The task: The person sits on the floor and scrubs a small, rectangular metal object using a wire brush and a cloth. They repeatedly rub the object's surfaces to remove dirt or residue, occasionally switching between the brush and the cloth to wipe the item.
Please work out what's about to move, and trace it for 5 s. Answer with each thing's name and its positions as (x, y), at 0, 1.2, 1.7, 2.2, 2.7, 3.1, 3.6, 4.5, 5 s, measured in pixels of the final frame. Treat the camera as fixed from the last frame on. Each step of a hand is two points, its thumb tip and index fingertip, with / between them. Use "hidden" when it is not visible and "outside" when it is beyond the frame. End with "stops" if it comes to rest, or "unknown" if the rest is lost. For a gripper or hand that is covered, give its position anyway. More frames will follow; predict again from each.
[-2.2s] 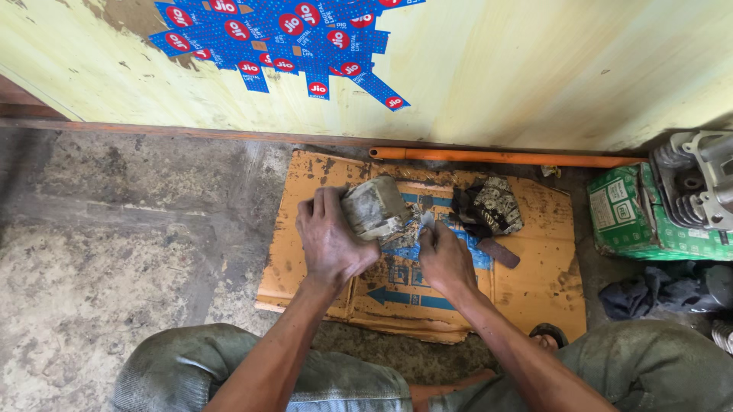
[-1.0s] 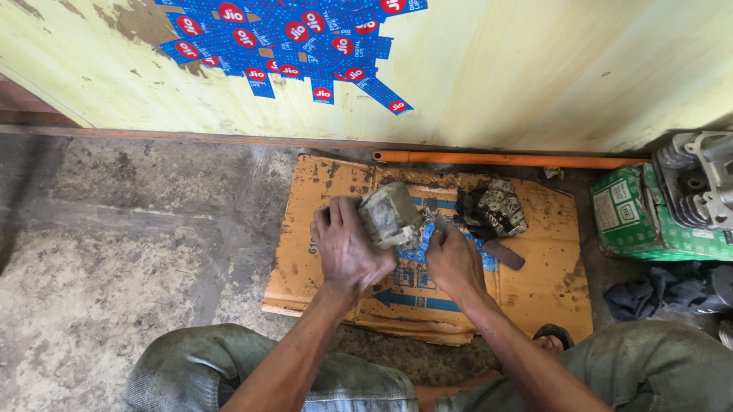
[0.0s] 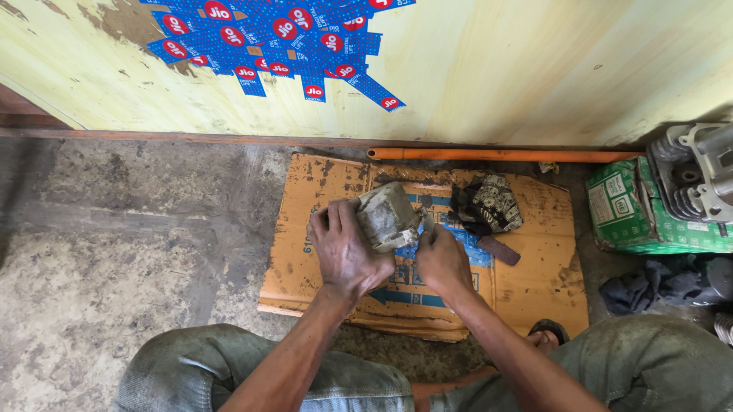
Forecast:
rectangular grey metal engine cover: (386, 216) (365, 212) (365, 213) (368, 213) (352, 206) (356, 211) (342, 213) (342, 228) (341, 227)
flat steel scraper blade: (421, 228) (426, 283) (426, 283) (426, 283) (426, 283) hidden hidden hidden hidden
black rag with white print: (487, 205) (405, 212) (398, 208) (404, 213) (446, 251) (419, 293) stops
dark brown sandpaper strip: (499, 251) (499, 251) (499, 251) (499, 251) (499, 251) (463, 240) (405, 222) (415, 208) (413, 212)
left hand: (378, 246)/(354, 206) (354, 242)/(336, 203) (350, 242)/(335, 200) (352, 241)/(338, 201) (335, 231)/(315, 198) (333, 250)/(331, 182) (388, 232)/(361, 168) (382, 241)/(384, 188) (385, 232)/(381, 189)
right hand: (424, 235)/(421, 244) (413, 216)/(411, 205) (409, 207)/(405, 197) (405, 212)/(402, 202) (451, 220)/(458, 230) (468, 247)/(472, 234) (415, 222)/(398, 214) (406, 206)/(410, 205) (407, 209)/(410, 205)

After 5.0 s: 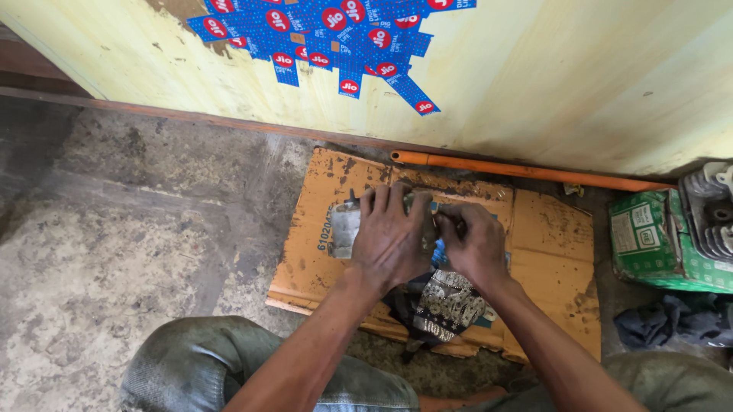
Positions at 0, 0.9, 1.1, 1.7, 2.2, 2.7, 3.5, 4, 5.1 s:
dark brown sandpaper strip: (451, 223) (462, 206) (485, 217) (459, 225) (460, 229) (473, 225) (455, 223) (459, 228) (483, 225)
left hand: (420, 241)/(422, 196) (422, 242)/(431, 194) (422, 227)/(418, 182) (430, 228)/(428, 192) (419, 240)/(432, 198) (417, 242)/(420, 194) (422, 240)/(426, 199) (424, 233)/(422, 199) (415, 245)/(417, 201)
right hand: (442, 219)/(445, 215) (449, 198)/(453, 192) (467, 221)/(468, 211) (449, 231)/(445, 223) (451, 235)/(449, 229) (454, 231)/(450, 223) (448, 227)/(452, 227) (448, 227)/(454, 227) (465, 227)/(469, 223)

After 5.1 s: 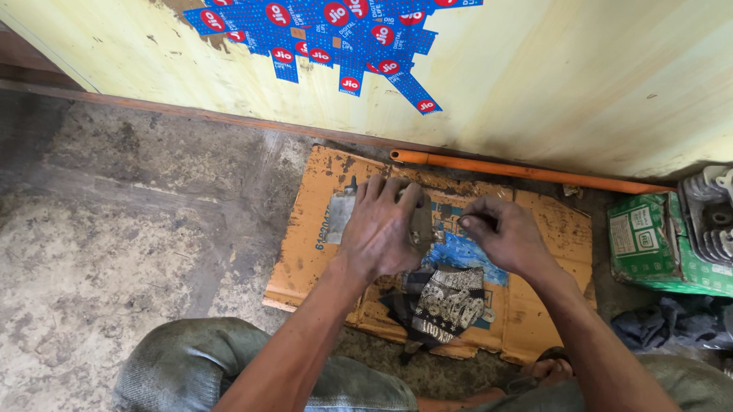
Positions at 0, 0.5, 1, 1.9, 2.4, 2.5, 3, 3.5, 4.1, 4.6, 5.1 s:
rectangular grey metal engine cover: (379, 221) (379, 214) (382, 212) (398, 203) (393, 201) (394, 203) (393, 202) (386, 210) (384, 201) (388, 203) (380, 221)
dark brown sandpaper strip: (481, 221) (455, 230) (449, 231) (415, 222) (396, 231) (399, 225) (391, 234) (395, 205) (399, 251) (458, 264) (518, 272)
left hand: (413, 242)/(415, 198) (408, 234)/(414, 190) (409, 246)/(411, 188) (398, 178)/(405, 170) (387, 172)/(397, 166) (386, 176)/(396, 170) (384, 175)/(393, 167) (380, 175)/(390, 166) (368, 168)/(378, 163) (373, 169)/(384, 168) (346, 183)/(355, 172)
right hand: (463, 223)/(466, 219) (444, 236)/(448, 234) (429, 237)/(432, 239) (394, 222)/(401, 206) (388, 225)/(387, 223) (389, 225)/(388, 221) (379, 234)/(380, 228) (388, 205)/(381, 204) (399, 256)/(392, 252) (463, 278)/(456, 266) (492, 303)/(486, 277)

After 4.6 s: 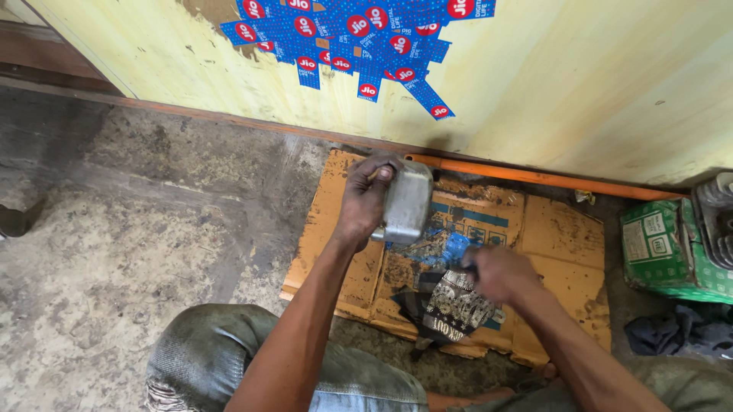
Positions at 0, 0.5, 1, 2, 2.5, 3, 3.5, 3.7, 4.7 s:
rectangular grey metal engine cover: (403, 201) (395, 218) (414, 247) (420, 245) (421, 250) (420, 247) (424, 255) (423, 252) (435, 255)
flat steel scraper blade: hidden hidden (507, 211) (437, 206) (441, 202) (417, 235) (415, 236) (415, 237) (478, 211)
dark brown sandpaper strip: (470, 263) (528, 273) (518, 272) stops
left hand: (390, 168)/(400, 167) (363, 181)/(373, 171) (398, 192)/(411, 188) (402, 198)/(409, 192) (401, 200)/(406, 195) (407, 198)/(410, 194) (407, 204)/(410, 197) (409, 201)/(412, 195) (431, 209)/(434, 201)
right hand: (474, 278)/(467, 266) (502, 304)/(497, 279) (555, 162)/(554, 161) (474, 125)/(449, 161) (471, 131)/(452, 145) (455, 132)/(438, 164) (429, 151)/(434, 152) (428, 149)/(426, 164) (529, 140)/(506, 167)

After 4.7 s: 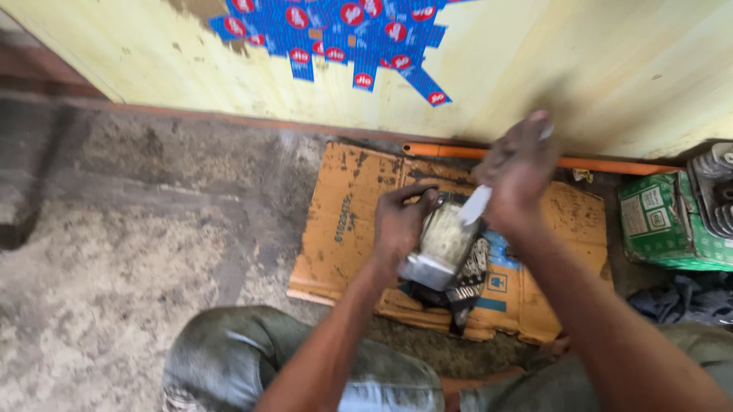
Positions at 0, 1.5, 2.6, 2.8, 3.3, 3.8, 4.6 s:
rectangular grey metal engine cover: (441, 243) (447, 279) (424, 226) (427, 226) (433, 235) (434, 231) (428, 228)
flat steel scraper blade: (482, 197) (505, 189) (454, 202) (458, 202) (456, 206) (460, 210) (449, 204)
left hand: (434, 197)/(436, 189) (426, 258)/(431, 227) (406, 178)/(407, 184) (411, 174)/(413, 179) (423, 179)/(420, 186) (424, 175)/(423, 195) (421, 172)/(419, 192)
right hand: (531, 121)/(508, 151) (530, 201)/(526, 183) (460, 218)/(449, 193) (466, 218)/(457, 195) (466, 227)/(451, 204) (472, 222)/(451, 187) (461, 224)/(440, 196)

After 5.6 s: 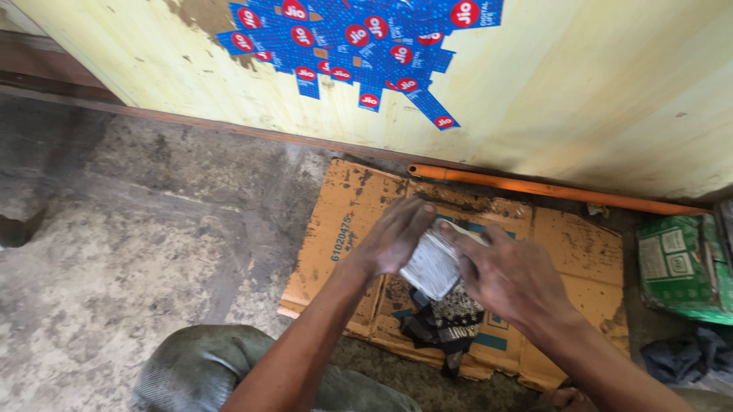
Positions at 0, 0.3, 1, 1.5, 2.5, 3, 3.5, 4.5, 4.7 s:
flat steel scraper blade: (464, 233) (465, 232) (460, 231) (465, 234) (463, 236) (446, 229) (451, 232) (438, 234) (435, 236)
right hand: (463, 258)/(445, 226) (463, 260)/(448, 231) (455, 255)/(438, 225) (453, 257)/(441, 226) (456, 266)/(441, 229) (451, 252)/(441, 234) (460, 257)/(442, 238) (443, 245)/(443, 228) (444, 253)/(437, 233)

